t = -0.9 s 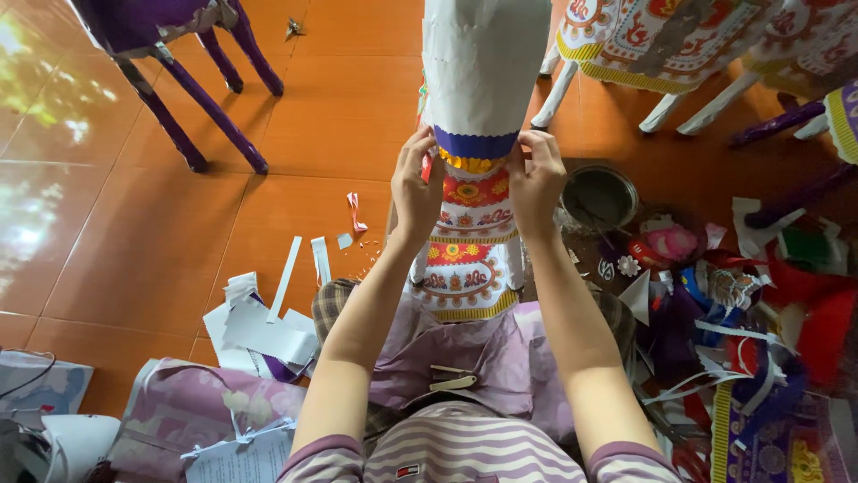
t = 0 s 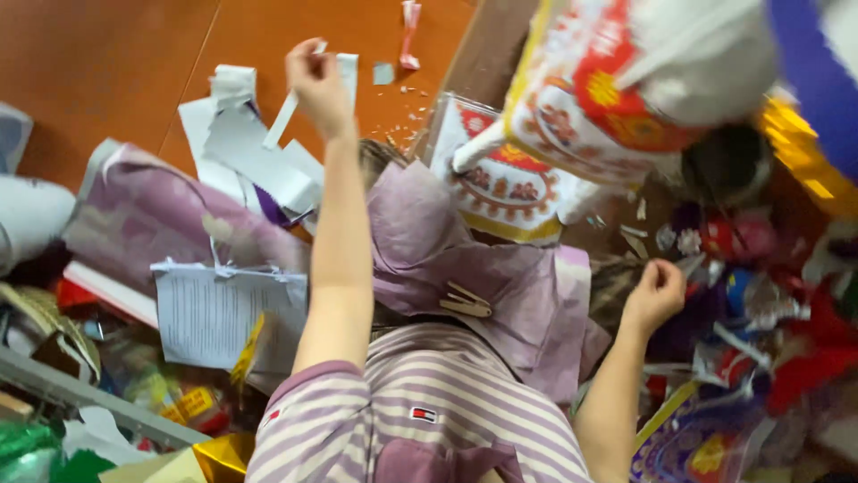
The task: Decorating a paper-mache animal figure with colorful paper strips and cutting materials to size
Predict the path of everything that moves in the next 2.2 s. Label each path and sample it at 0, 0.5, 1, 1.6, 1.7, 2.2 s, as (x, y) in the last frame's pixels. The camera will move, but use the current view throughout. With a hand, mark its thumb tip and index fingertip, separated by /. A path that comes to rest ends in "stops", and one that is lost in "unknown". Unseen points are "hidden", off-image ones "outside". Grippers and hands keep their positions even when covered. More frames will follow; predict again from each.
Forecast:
long narrow white paper strip: (292, 99) (290, 89) (295, 99) (349, 63) (425, 121) (550, 241)
left hand: (333, 58)/(325, 41) (343, 57)/(335, 44) (327, 51)/(322, 51) (400, 76)/(399, 64) (449, 116)/(443, 102) (527, 215)/(523, 206)
right hand: (653, 265)/(658, 260) (675, 255)/(662, 262) (667, 255)/(655, 262) (643, 235)/(643, 231) (591, 225)/(595, 220) (534, 216)/(541, 219)

